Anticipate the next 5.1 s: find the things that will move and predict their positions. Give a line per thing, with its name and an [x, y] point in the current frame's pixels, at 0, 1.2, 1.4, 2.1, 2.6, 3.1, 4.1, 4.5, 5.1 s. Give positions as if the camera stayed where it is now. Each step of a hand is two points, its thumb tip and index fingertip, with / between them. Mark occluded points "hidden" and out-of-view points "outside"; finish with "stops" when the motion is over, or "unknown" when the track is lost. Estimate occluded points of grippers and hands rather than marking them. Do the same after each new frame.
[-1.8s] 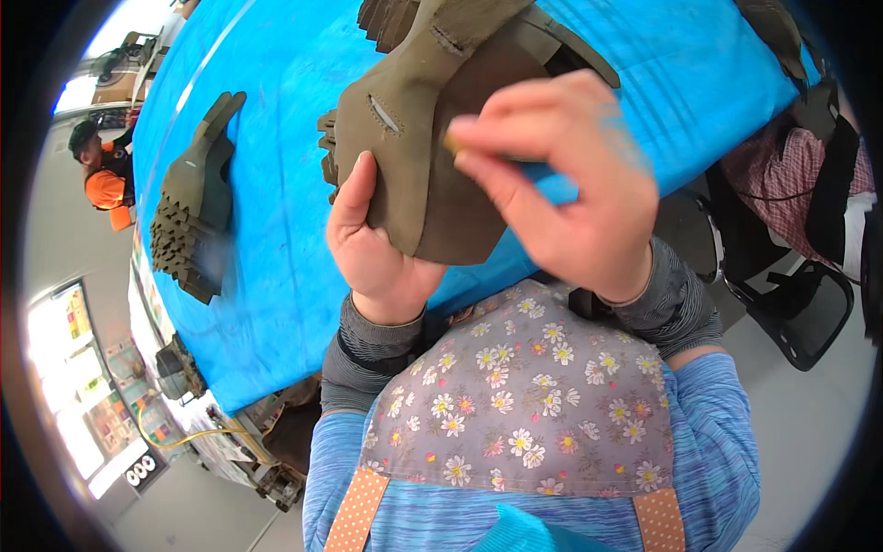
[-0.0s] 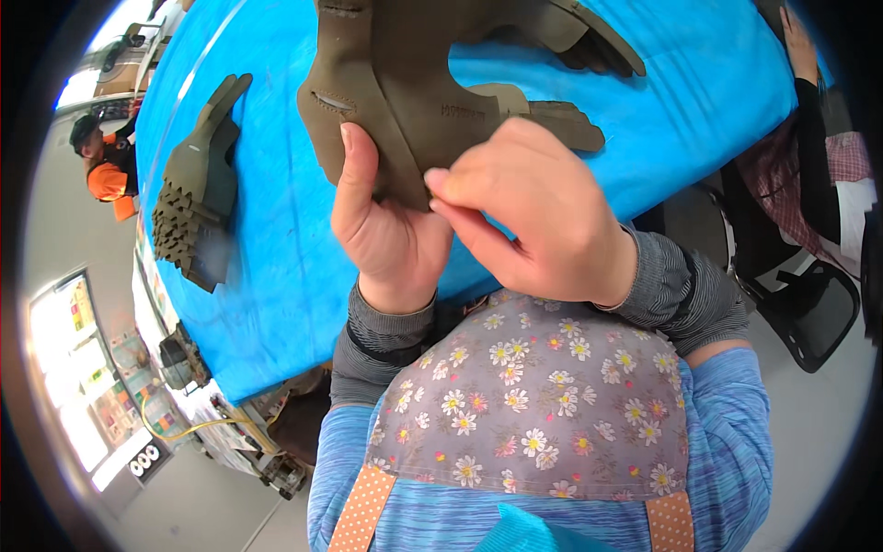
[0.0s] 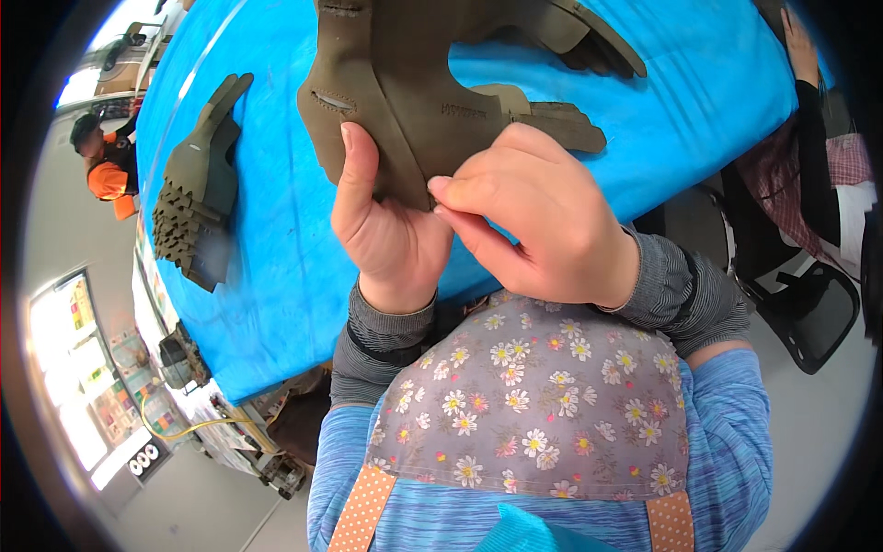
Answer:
small yellowish rubber eraser: [435, 201] [419, 164] [441, 213] [429, 191] [442, 207] [404, 79] [425, 92] [423, 142] [435, 203]
olive leather shoe upper: hidden [373, 89] [387, 87] [382, 91] [392, 80] stops
right hand: [455, 210]/[450, 188] [445, 189]/[443, 167] [459, 228]/[452, 209] [451, 203]/[446, 190] [464, 215]/[458, 205] [422, 102]/[428, 79] [449, 108]/[446, 87] [445, 160]/[454, 147] [463, 198]/[458, 183]

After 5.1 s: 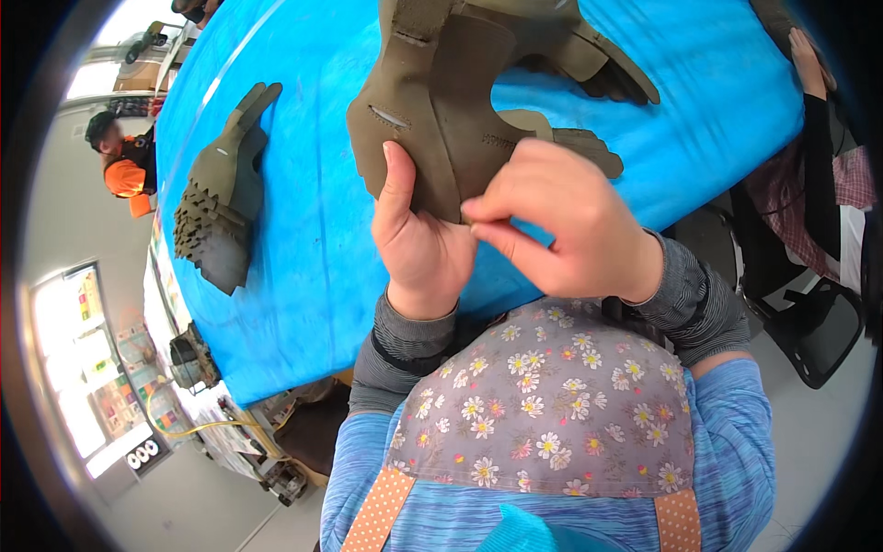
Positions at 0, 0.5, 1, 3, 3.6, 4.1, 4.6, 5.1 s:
small yellowish rubber eraser: [468, 221] [471, 190] [458, 85] [541, 168] [545, 191] [497, 232] [486, 242] [491, 248]
olive leather shoe upper: [433, 102] [439, 102] [446, 105] [225, 177] stops
olive leather shoe upper: [524, 123] [524, 123] hidden [473, 146] [485, 188] [457, 216] [481, 232] [491, 249]
left hand: [372, 154]/[414, 102] [375, 152]/[413, 101] [388, 148]/[420, 102] [467, 191]/[429, 152] [472, 216]/[475, 191] [435, 246]/[449, 219] [455, 256]/[492, 246] [470, 267]/[508, 238]
right hand: [494, 217]/[491, 203] [495, 195]/[495, 177] [473, 99]/[480, 79] [552, 174]/[550, 159] [549, 204]/[556, 185] [516, 237]/[519, 224] [511, 246]/[504, 235] [507, 251]/[501, 244]

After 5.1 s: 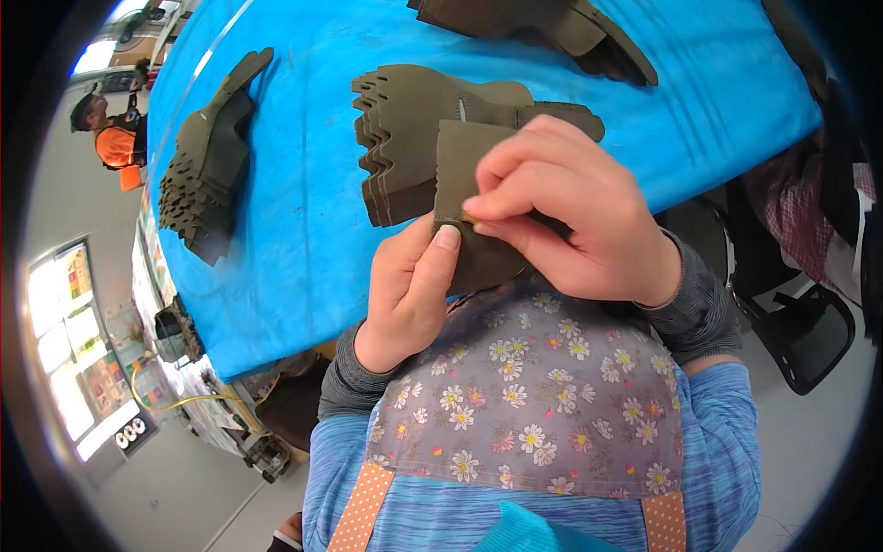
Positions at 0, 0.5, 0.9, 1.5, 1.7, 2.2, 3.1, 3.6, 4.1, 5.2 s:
small yellowish rubber eraser: [469, 218] [449, 222] [447, 225] [447, 227] [480, 218] [485, 216] [529, 202] [534, 184] [502, 152] [417, 211]
olive leather shoe upper: [472, 221] [498, 253] [499, 258] [499, 264] [477, 229] [482, 224] [459, 182] [456, 170] [438, 136] [422, 105]
left hand: [447, 238]/[489, 210] [466, 246]/[495, 228] [464, 246]/[498, 223] [471, 244]/[491, 242] [454, 230]/[484, 222] [460, 229]/[494, 208] [385, 187]/[420, 178] [370, 159]/[406, 145] [416, 212]/[412, 152] [344, 155]/[427, 102]
right hand: [486, 222]/[479, 213] [477, 224]/[473, 216] [477, 224]/[477, 217] [478, 223]/[471, 217] [499, 221]/[497, 215] [497, 214]/[498, 207] [547, 213]/[549, 204] [553, 192]/[554, 186] [515, 163]/[517, 150] [439, 212]/[438, 198]

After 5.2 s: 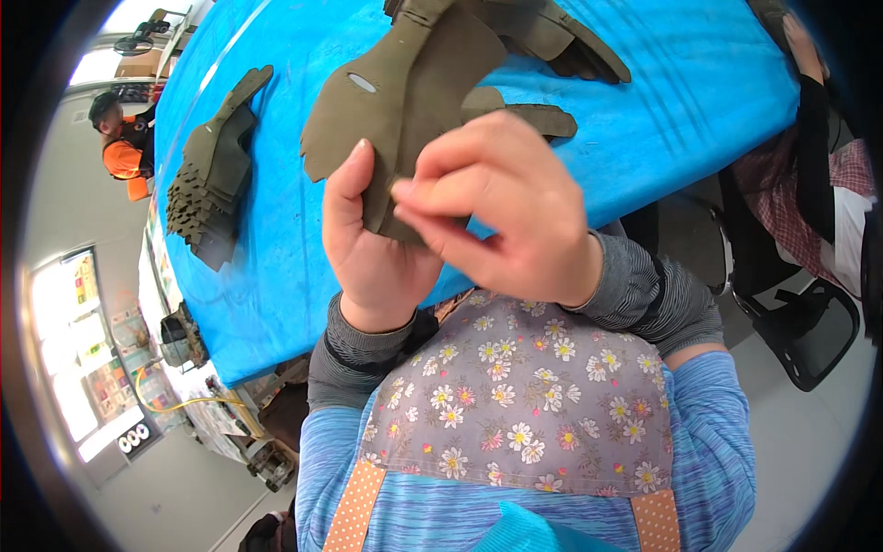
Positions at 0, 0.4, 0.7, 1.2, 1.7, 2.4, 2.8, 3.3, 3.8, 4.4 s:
small yellowish rubber eraser: [397, 201] [395, 171] [395, 207] [404, 202] [417, 127] [440, 88] [491, 76] [563, 92] [551, 96] [533, 124]
olive leather shoe upper: [403, 108] [384, 100] [383, 103] [395, 105] [409, 113] [425, 122] [370, 140] [214, 144] [220, 135] [211, 150]
olive leather shoe upper: [483, 101] [483, 101] [483, 101] [483, 101] [483, 101] [483, 101] [483, 101] [483, 101] [483, 101] [444, 123]
left hand: [335, 154]/[407, 105] [326, 157]/[397, 107] [332, 155]/[399, 107] [353, 157]/[413, 117] [360, 176]/[409, 116] [376, 183]/[424, 127] [400, 195]/[440, 140] [193, 168]/[166, 166] [247, 128]/[238, 117] [417, 153]/[390, 123]
right hand: [420, 204]/[414, 187] [423, 190]/[417, 175] [425, 211]/[416, 194] [429, 213]/[429, 196] [441, 138]/[445, 122] [460, 102]/[466, 85] [517, 79]/[522, 63] [566, 98]/[570, 91] [561, 103]/[565, 97] [543, 128]/[542, 116]

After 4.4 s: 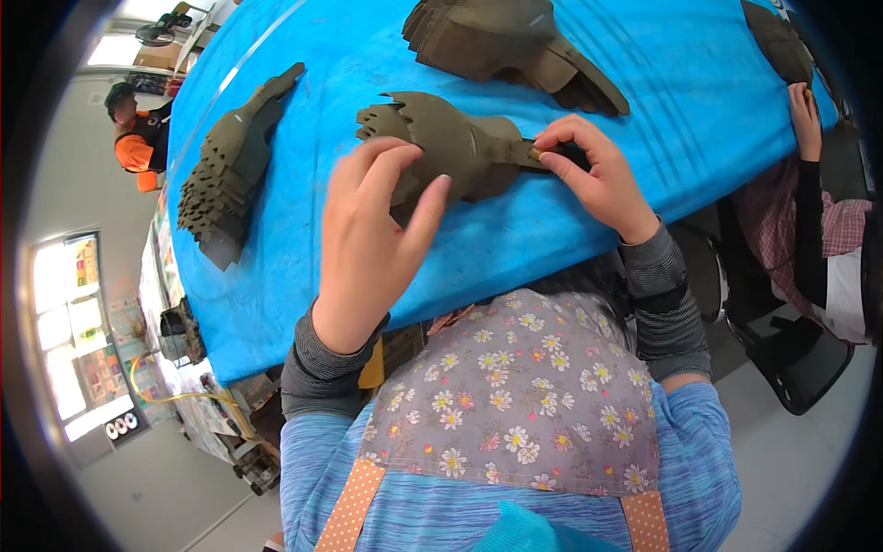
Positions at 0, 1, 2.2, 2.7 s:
small yellowish rubber eraser: [535, 152] [477, 210] [467, 235] [483, 241]
olive leather shoe upper: [453, 148] [440, 201] [489, 239] [486, 244]
left hand: [426, 174]/[403, 144] [429, 227]/[463, 204] [468, 261]/[502, 246] [472, 255]/[507, 236]
right hand: [545, 155]/[544, 145] [496, 217]/[493, 206] [490, 245]/[492, 238] [509, 246]/[499, 236]

